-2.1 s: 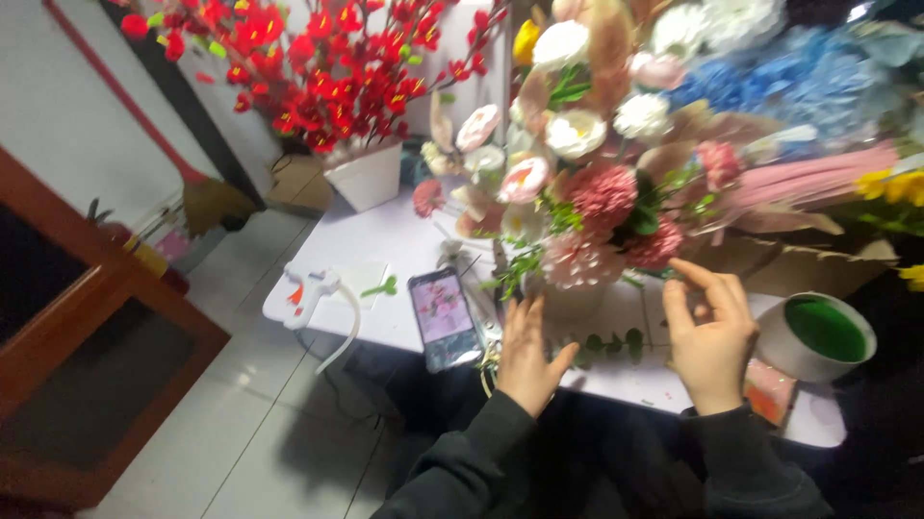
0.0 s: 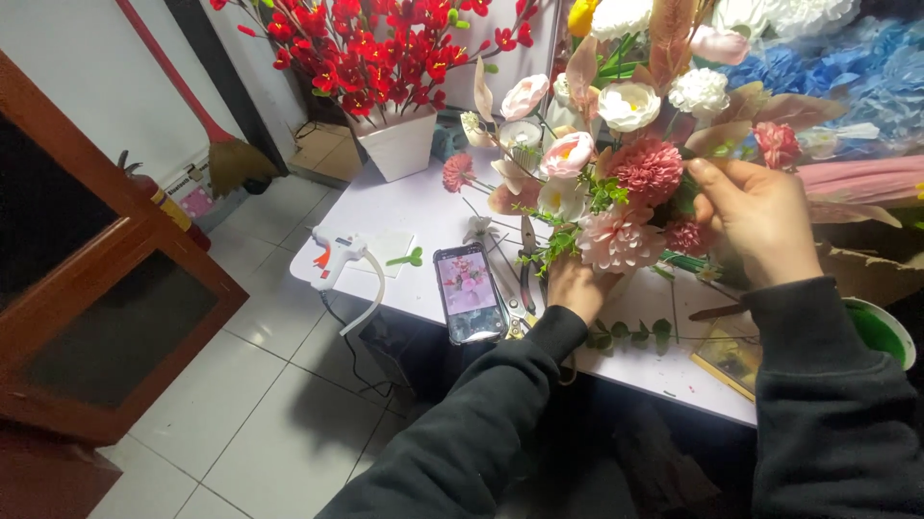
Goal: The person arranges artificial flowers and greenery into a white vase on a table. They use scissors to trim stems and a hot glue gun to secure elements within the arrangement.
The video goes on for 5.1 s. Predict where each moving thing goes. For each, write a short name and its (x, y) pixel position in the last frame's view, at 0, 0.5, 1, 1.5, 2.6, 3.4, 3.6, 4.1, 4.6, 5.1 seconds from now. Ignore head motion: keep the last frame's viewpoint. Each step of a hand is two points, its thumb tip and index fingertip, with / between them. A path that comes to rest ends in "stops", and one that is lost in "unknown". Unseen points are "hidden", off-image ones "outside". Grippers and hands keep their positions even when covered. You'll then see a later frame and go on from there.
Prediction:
small green leafy sprig: (696, 170) (697, 148) (728, 140) (734, 144) (720, 152) (736, 152) (750, 159) (755, 185) hidden hidden
left hand: (588, 289)/(591, 294) (600, 277)/(610, 262) (595, 287)/(593, 268) (593, 290)/(580, 271) (578, 286)/(590, 286) (600, 285)/(579, 265) (597, 288)/(577, 268) (603, 288)/(581, 278) stops
right hand: (695, 163)/(685, 178) (688, 158)/(690, 186) (707, 150)/(692, 162) (716, 156)/(724, 144) (699, 160)/(703, 167) (714, 163)/(729, 153) (719, 164)/(729, 153) (725, 186)/(731, 177) (700, 154)/(704, 163) (670, 154)/(691, 145)

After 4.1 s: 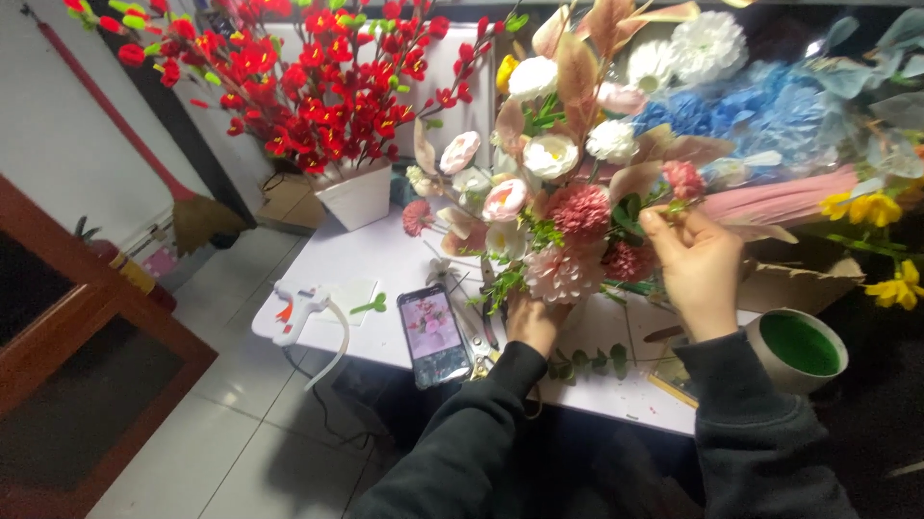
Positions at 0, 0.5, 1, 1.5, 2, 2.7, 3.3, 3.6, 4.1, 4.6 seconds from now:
small green leafy sprig: (670, 211) hidden hidden hidden hidden hidden (638, 203) (638, 202) (638, 207) (632, 197)
left hand: (568, 312)/(547, 304) (568, 309)/(551, 298) (570, 312)/(549, 299) (563, 314)/(542, 303) (562, 311)/(542, 299) (544, 324)/(555, 312) (559, 320)/(538, 316) (555, 319)/(534, 315) (553, 310)/(533, 308) (554, 310)/(534, 299)
right hand: (645, 213)/(650, 205) (624, 186)/(631, 193) (600, 186)/(619, 177) (636, 162)/(642, 168) (644, 160)/(640, 153) (674, 185)/(690, 214) (609, 222)/(612, 224) (608, 223)/(617, 228) (608, 228)/(615, 217) (617, 211)/(638, 196)

